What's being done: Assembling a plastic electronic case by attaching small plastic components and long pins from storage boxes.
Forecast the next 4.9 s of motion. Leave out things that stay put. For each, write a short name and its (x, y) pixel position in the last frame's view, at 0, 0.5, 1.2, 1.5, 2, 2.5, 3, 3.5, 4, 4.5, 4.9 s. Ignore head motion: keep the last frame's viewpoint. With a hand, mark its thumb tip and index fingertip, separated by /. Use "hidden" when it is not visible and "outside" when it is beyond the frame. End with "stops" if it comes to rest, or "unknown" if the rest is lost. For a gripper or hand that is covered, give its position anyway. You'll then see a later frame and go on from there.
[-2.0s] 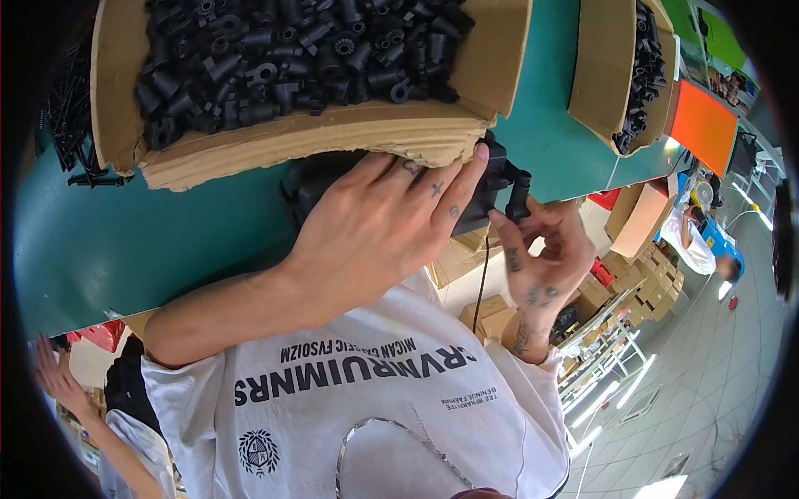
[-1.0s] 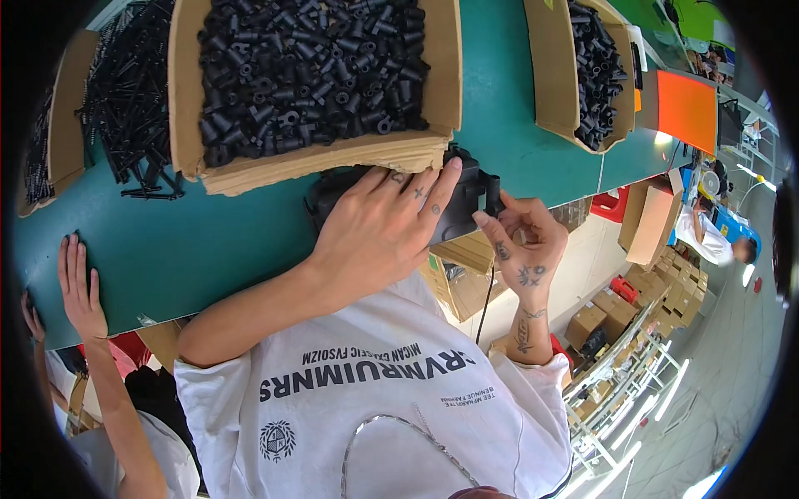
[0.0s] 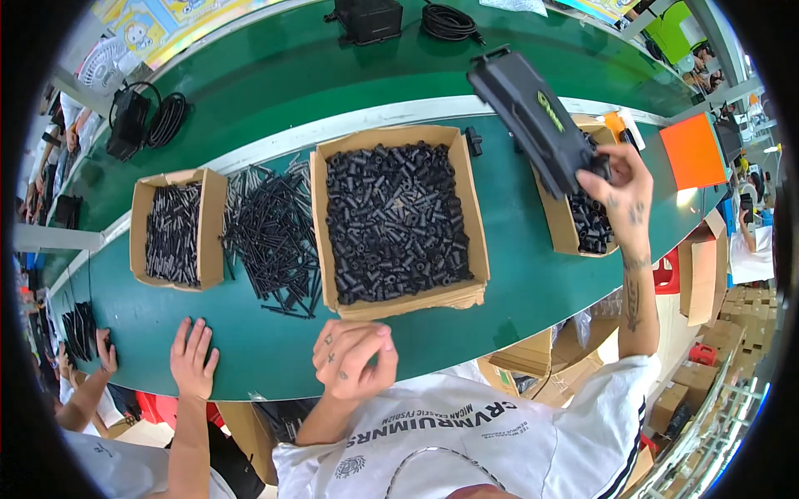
black plastic case shell: (531, 119) (303, 65) hidden hidden hidden hidden hidden hidden hidden hidden hidden
black plastic hinge barrel assembly: hidden hidden hidden hidden hidden (584, 168) (425, 178) (401, 182) (396, 177) (378, 162) (389, 160)
left hand: (386, 330)/(385, 329) (329, 331)/(325, 330) (332, 352)/(332, 348) (326, 343)/(327, 335) (377, 260)/(384, 239) (391, 222)/(390, 211) (407, 208)/(388, 182) (391, 193)/(379, 175) (378, 181)/(366, 160) (356, 166)/(352, 149) (365, 165)/(363, 150)
right hand: (579, 176)/(597, 153) (339, 74)/(374, 46) (296, 18)/(308, 10) (352, 62)/(352, 59) (573, 184)/(579, 169) (580, 173)/(586, 158) (445, 188)/(440, 154) (413, 192)/(406, 171) (412, 179)/(406, 172) (387, 232)/(383, 219) (386, 229)/(375, 218)

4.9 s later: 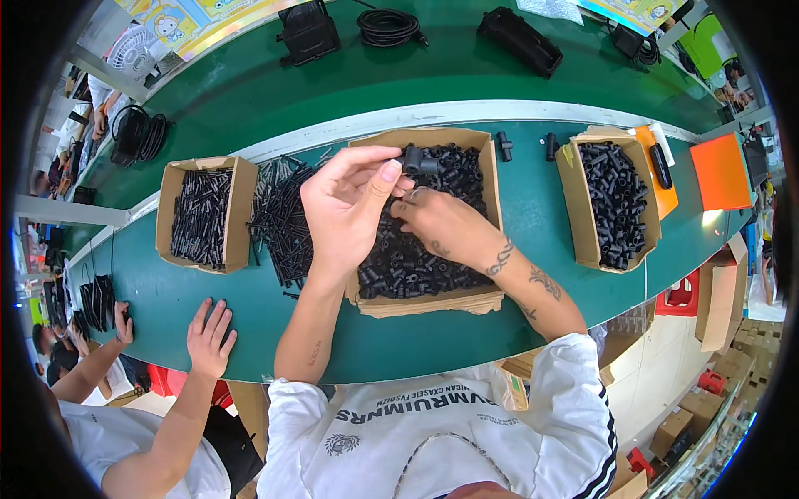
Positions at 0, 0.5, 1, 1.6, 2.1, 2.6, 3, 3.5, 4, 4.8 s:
black plastic case shell: (519, 41) (519, 41) (519, 41) (519, 41) (519, 41) (519, 41) (519, 41) (519, 41) (485, 33) (468, 361)
black plastic hinge barrel assembly: (419, 162) (426, 163) (430, 165) (406, 157) (416, 164) (417, 170) (444, 191) (531, 151) (569, 234) (595, 326)
left hand: (395, 166)/(395, 150) (405, 166)/(409, 154) (410, 168)/(414, 156) (375, 158)/(385, 145) (389, 175)/(387, 155) (402, 182)/(388, 165) (425, 204)/(433, 181) (451, 94)/(464, 64) (455, 51)/(472, 41) (430, 359)/(439, 342)
right hand: (413, 227)/(402, 215) (417, 235)/(409, 226) (413, 243)/(406, 236) (451, 171)/(434, 174) (466, 154)/(445, 157) (447, 164)/(445, 147) (431, 215)/(446, 155) (513, 170)/(539, 114) (566, 158)/(596, 107) (581, 350)/(605, 311)

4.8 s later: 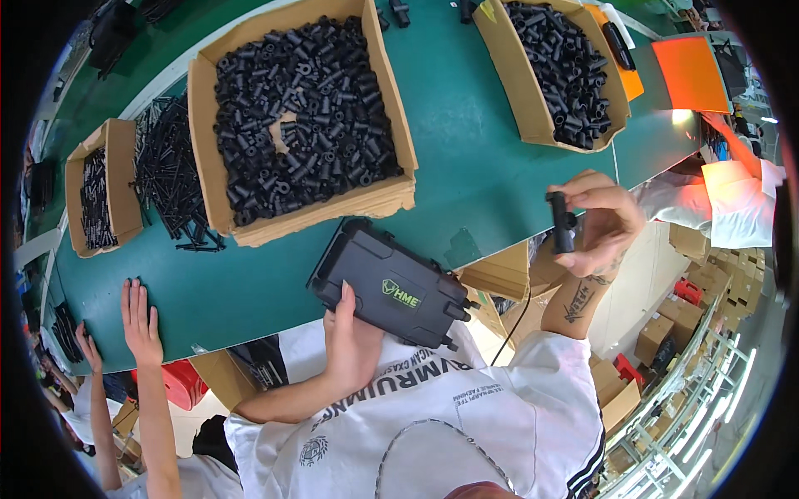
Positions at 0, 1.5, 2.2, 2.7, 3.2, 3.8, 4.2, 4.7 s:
black plastic case shell: (390, 286) (433, 226) (430, 227) (430, 226) (432, 227) (446, 244) (508, 221) outside
black plastic hinge barrel assembly: (562, 222) (524, 232) (522, 229) (519, 229) (515, 227) (526, 242) (621, 210) outside
left hand: (349, 290)/(363, 265) (458, 271)/(463, 192) (449, 272)/(465, 193) (450, 272)/(466, 193) (451, 271)/(468, 193) (471, 282)/(486, 212) (339, 262)/(324, 254) (323, 204)/(308, 179)
right hand: (547, 256)/(573, 199) (525, 268)/(530, 228) (523, 261)/(525, 224) (523, 247)/(517, 226) (518, 243)/(509, 225) (520, 274)/(521, 218) (603, 260)/(620, 172) outside

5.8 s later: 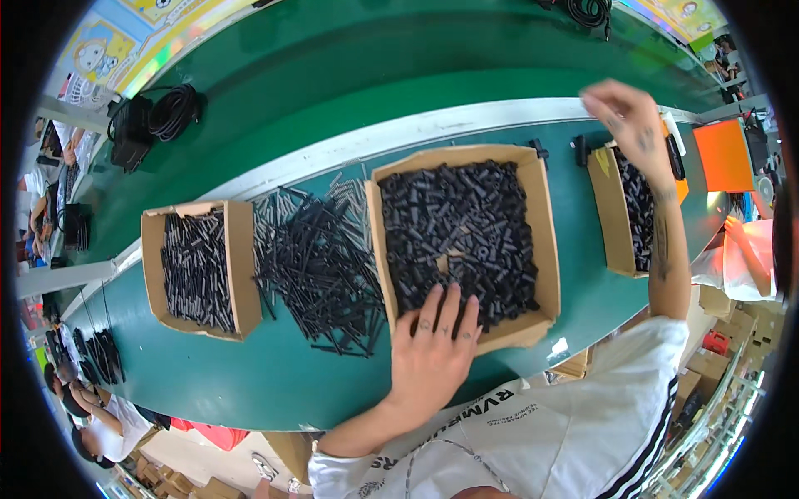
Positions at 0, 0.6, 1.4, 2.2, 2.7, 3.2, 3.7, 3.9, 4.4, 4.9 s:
black plastic hinge barrel assembly: hidden hidden (569, 214) (465, 212) (460, 219) (458, 222) (465, 237) (472, 218) (477, 212) (465, 216)
small black plastic sleeve: hidden hidden hidden (393, 246) (401, 259) (399, 259) (419, 272) (388, 258) (384, 253) (380, 277)
left hand: (471, 331)/(475, 300) (461, 290)/(464, 277) (448, 209)/(475, 206) (425, 206)/(417, 175) (444, 214)/(431, 190) (454, 225)/(439, 196) (455, 236)/(455, 200) (449, 224)/(434, 194) (439, 218)/(433, 196) (438, 230)/(427, 213)
right hand: (591, 107)/(590, 101) (622, 205)/(625, 185) (556, 224)/(545, 179) (469, 229)/(473, 191) (483, 217)/(498, 218) (479, 235)/(501, 220) (473, 244)/(474, 212) (509, 219)/(512, 187) (508, 230)/(519, 212) (485, 231)/(493, 209)

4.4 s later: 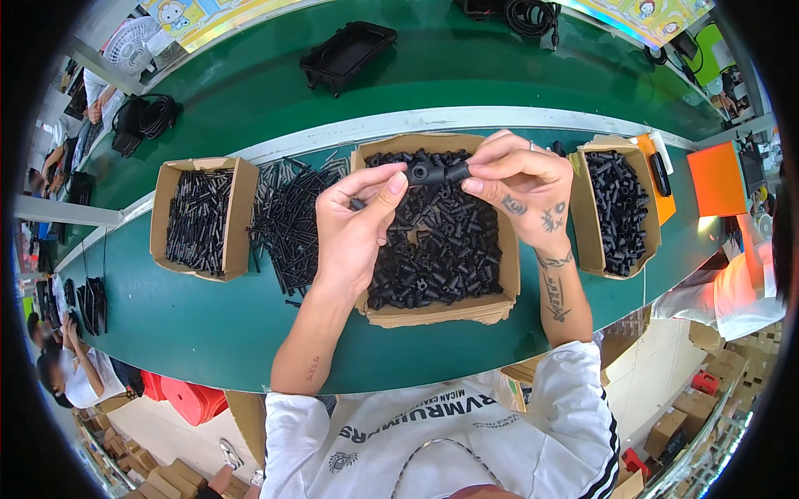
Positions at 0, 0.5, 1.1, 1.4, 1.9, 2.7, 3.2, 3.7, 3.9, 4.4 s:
black plastic case shell: (347, 55) (347, 55) (347, 55) (347, 55) (347, 55) (371, 78) (508, 250) (559, 341) (508, 367) (460, 351)
black plastic hinge barrel assembly: (433, 172) (423, 174) (448, 194) (526, 147) stops
small black plastic sleeve: (357, 205) (349, 221) (370, 227) (380, 230) hidden hidden hidden hidden hidden (389, 259)
left hand: (404, 178)/(404, 166) (402, 188)/(393, 172) (425, 208)/(441, 195) (428, 204)/(426, 186) (259, 92)/(258, 114) (297, 114)/(292, 133) (446, 327)/(480, 304) (431, 359)/(443, 348) (391, 304)/(389, 273) (397, 257)/(403, 244)
right hand: (461, 192)/(468, 174) (442, 193)/(448, 172) (431, 222)/(451, 156) (510, 174)/(531, 115) (533, 172)/(528, 136) (550, 230)/(554, 184) (582, 245)/(545, 185) (573, 316)/(554, 304) (505, 352)/(488, 350) (471, 356)/(463, 329)

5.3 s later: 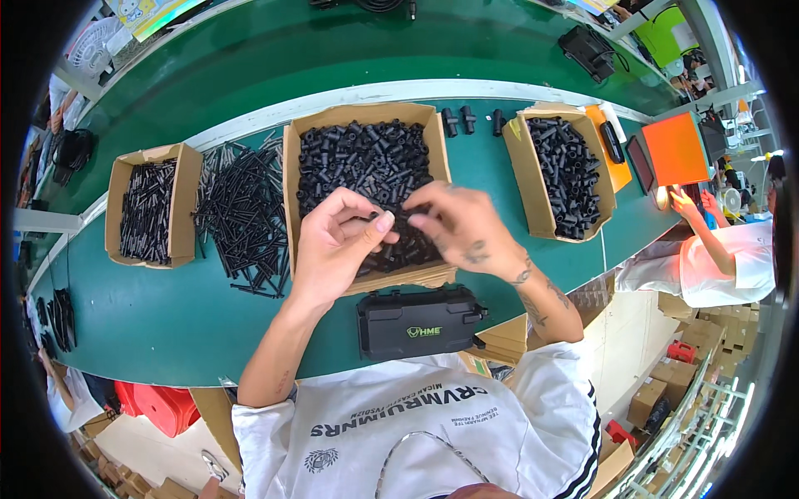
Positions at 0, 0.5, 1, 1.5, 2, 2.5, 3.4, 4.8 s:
black plastic hinge barrel assembly: hidden hidden (563, 143) (418, 216) (412, 231) (395, 194) (417, 218) (444, 290)
small black plastic sleeve: (376, 217) (380, 215) (384, 214) (397, 221) (391, 236) (378, 202) (397, 220) hidden
left hand: (388, 218)/(374, 213) (385, 215)/(387, 214) (399, 223)/(402, 198) (409, 241)/(403, 188) (398, 247)/(387, 208) (390, 211)/(383, 197) (406, 226)/(402, 218) (431, 244)/(445, 277)
right hand: (425, 219)/(416, 202) (546, 129)/(553, 129) (551, 148)/(557, 139) (435, 226)/(437, 196) (429, 232)/(425, 204) (446, 186)/(429, 154) (426, 241)/(427, 170) (437, 329)/(443, 296)

